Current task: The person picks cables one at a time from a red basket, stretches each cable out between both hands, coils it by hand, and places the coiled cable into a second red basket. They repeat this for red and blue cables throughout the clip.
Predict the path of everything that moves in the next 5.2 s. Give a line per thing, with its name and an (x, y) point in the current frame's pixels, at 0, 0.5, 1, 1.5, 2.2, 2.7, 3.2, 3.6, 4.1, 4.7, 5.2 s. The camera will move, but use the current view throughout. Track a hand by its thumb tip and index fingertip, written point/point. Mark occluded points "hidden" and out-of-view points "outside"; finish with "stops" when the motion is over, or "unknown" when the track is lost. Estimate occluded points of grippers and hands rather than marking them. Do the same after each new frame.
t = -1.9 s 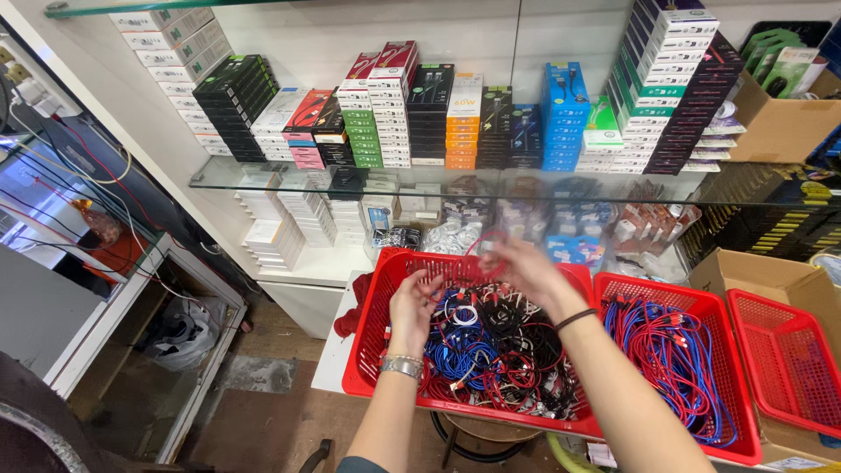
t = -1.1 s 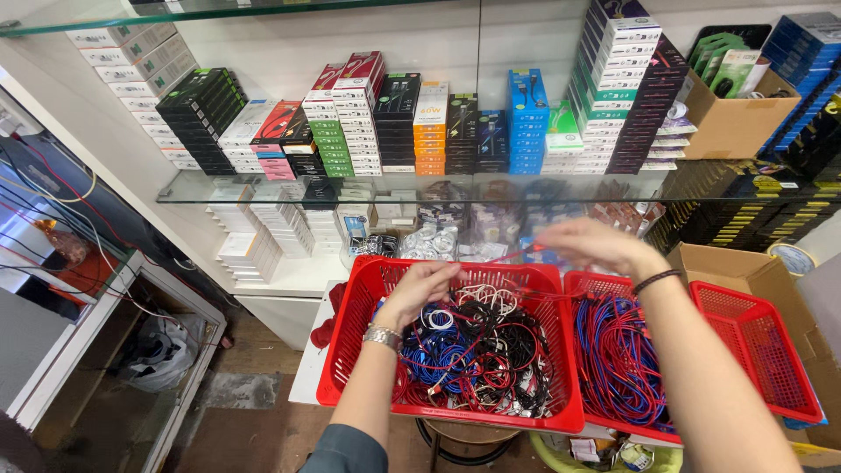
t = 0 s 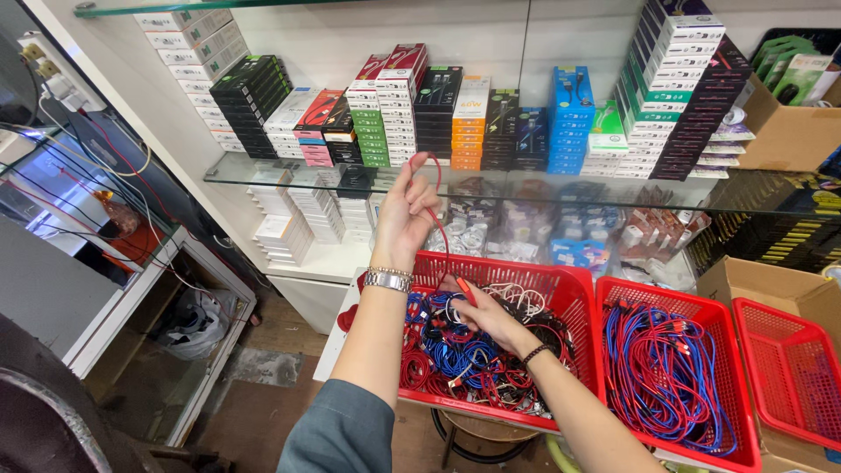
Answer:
red charging cable: (439, 223) (458, 245) (483, 265) (499, 274) (565, 275) (574, 314) (574, 350) (526, 255) (543, 288) (631, 352) (619, 375)
left hand: (407, 161)/(427, 156) (356, 230)/(371, 231) (381, 249)/(387, 253) (382, 253)/(383, 253) (525, 254)/(541, 258) (468, 281)/(475, 288) (438, 245)/(439, 258) (552, 257)/(538, 256) (549, 248)/(556, 269) (650, 271)/(638, 287) (615, 392)/(619, 361)
right hand: (450, 305)/(443, 289) (559, 266)/(564, 274) (618, 297)/(611, 309) (658, 304)/(639, 311) (588, 309)/(561, 318) (702, 301)/(688, 310) (738, 307)/(710, 311) (542, 272)/(544, 264) (537, 315)/(550, 287) (653, 411)/(670, 382) (599, 422)/(618, 395)

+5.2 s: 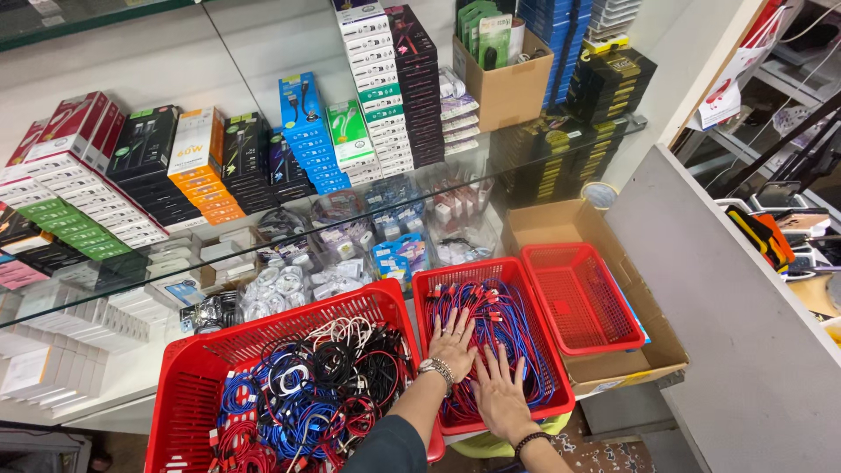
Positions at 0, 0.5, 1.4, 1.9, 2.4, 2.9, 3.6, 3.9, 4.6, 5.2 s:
red charging cable: hidden hidden (303, 372) (281, 323) (283, 315) (317, 279) (295, 300) (316, 269) (345, 275) (318, 247)
left hand: (479, 345)/(475, 315) (372, 303)/(371, 294) (295, 373)/(296, 362) (269, 328)/(274, 319) (276, 328)/(278, 322) (274, 315)/(255, 295) (313, 276)/(324, 281) (275, 297)/(286, 297) (350, 315)/(351, 308) (309, 296)/(273, 264)
right hand: (471, 382)/(478, 349) (454, 302)/(456, 287) (324, 349)/(320, 339) (297, 311)/(302, 307) (299, 302)/(297, 303) (326, 265)/(326, 266) (348, 282)/(347, 240) (350, 254)/(349, 265) (325, 242)/(337, 254) (328, 220)/(330, 229)

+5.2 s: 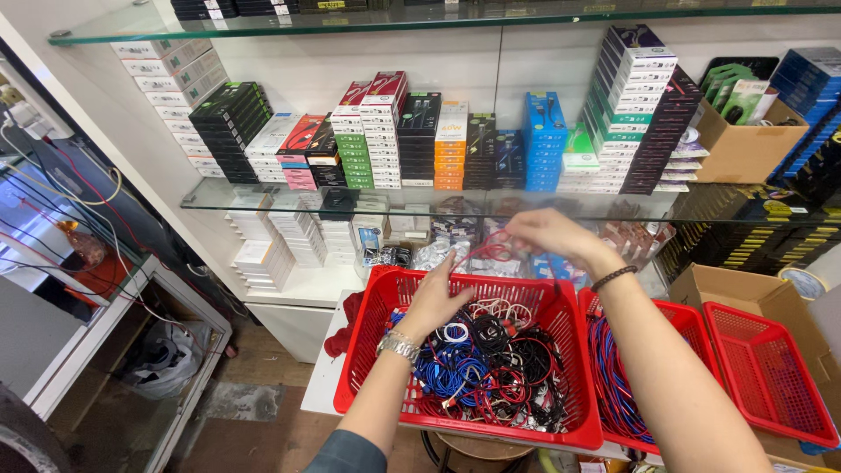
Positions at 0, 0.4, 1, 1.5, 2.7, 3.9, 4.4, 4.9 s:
red charging cable: (491, 250) (489, 250) (507, 250) (490, 234) (454, 250) (545, 268) (546, 286) (553, 324)
left hand: (471, 288)/(450, 250) (509, 331)/(503, 334) (500, 323)/(501, 322) (485, 234)/(474, 215) (378, 210)/(356, 226) (529, 278)/(529, 288) (492, 295)/(527, 306) (376, 263)/(388, 272)
right hand: (511, 230)/(506, 238) (491, 223)/(488, 228) (519, 212)/(523, 214) (506, 221)/(502, 228) (552, 285)/(550, 294) (609, 249)/(598, 258) (554, 260)/(544, 269) (734, 301)/(723, 317)

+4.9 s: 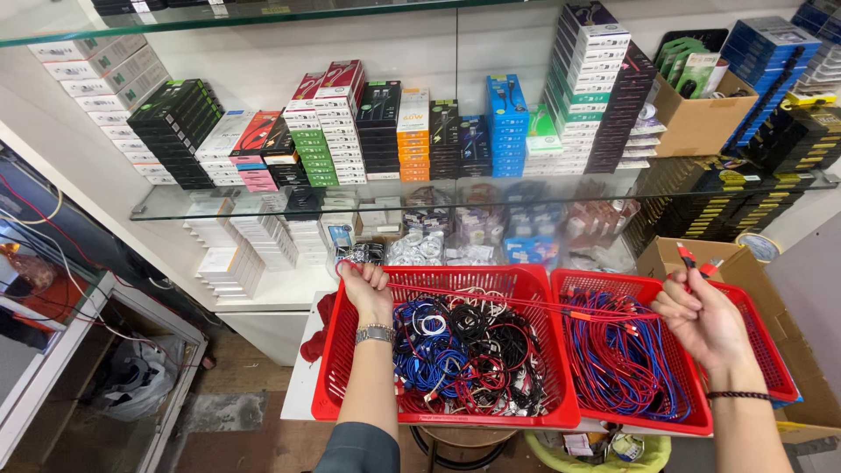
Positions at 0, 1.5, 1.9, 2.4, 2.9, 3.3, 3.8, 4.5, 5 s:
red charging cable: (526, 304) (550, 325) (562, 353) hidden hidden hidden hidden hidden hidden
red charging cable: hidden hidden hidden hidden (376, 376) (395, 351) (426, 288) (436, 286) (499, 244)
left hand: (347, 258)/(360, 267) (532, 235)/(536, 253) (545, 329)/(544, 316) (498, 305)/(500, 303) (373, 382)/(375, 361) (392, 339)/(387, 333) (407, 289)/(408, 283) (428, 287)/(422, 293) (390, 337)/(382, 338)
right hand: (691, 266)/(682, 282) (556, 368)/(546, 358) (550, 397)/(557, 367) (553, 341)/(561, 330) (455, 330)/(451, 321) (453, 334)/(448, 328) (452, 284)/(446, 286) (460, 276)/(469, 276) (531, 208)/(526, 216)

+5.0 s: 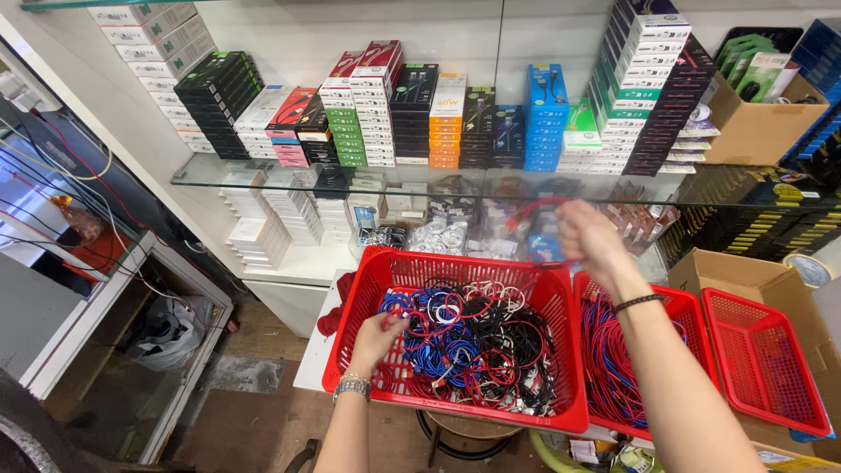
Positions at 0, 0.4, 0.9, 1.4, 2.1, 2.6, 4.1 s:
red charging cable: (526, 243) (499, 221) (495, 272) (476, 264) (458, 259) (492, 225) (500, 281)
left hand: (406, 324)/(398, 325) (510, 293)/(508, 288) (469, 251)/(477, 258) (464, 272)/(466, 275) (452, 254)/(449, 246) (415, 290)/(413, 290) (386, 237)/(399, 228)
right hand: (564, 210)/(558, 217) (536, 212)/(521, 222) (527, 278)/(529, 293) (485, 236)/(486, 241) (467, 254)/(472, 264) (551, 174)/(540, 180) (613, 309)/(605, 299)

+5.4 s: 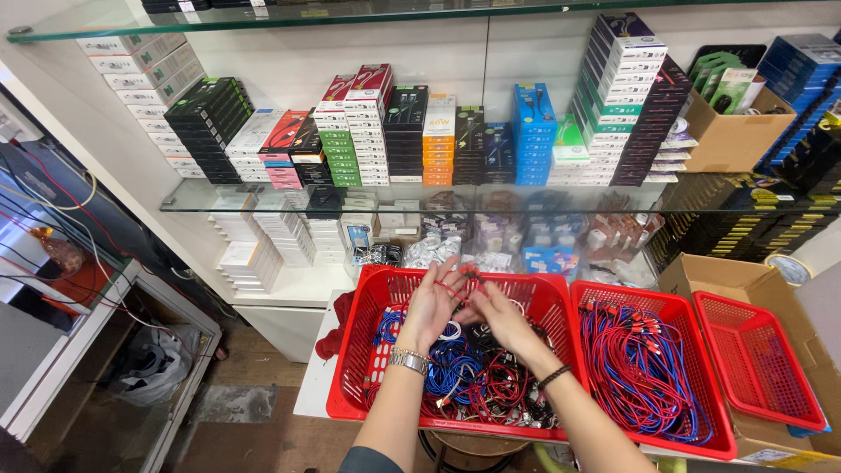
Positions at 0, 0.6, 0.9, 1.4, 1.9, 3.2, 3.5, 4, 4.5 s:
red charging cable: (467, 279) (467, 277) (450, 292) (459, 234) (429, 231) (500, 273) (484, 267) (583, 266) (570, 287)
left hand: (435, 262)/(465, 257) (377, 260)/(386, 249) (321, 244)/(337, 242) (466, 217)/(480, 217) (325, 149)/(330, 154) (308, 217)/(328, 219) (502, 205)/(520, 215) (594, 268)/(606, 260) (571, 250)/(585, 255)
right hand: (478, 292)/(471, 291) (534, 293)/(530, 292) (575, 293)/(564, 304) (469, 227)/(456, 220) (516, 293)/(497, 296) (719, 267)/(709, 269) (588, 215)/(580, 215) (616, 246)/(586, 244) (566, 304)/(581, 275)

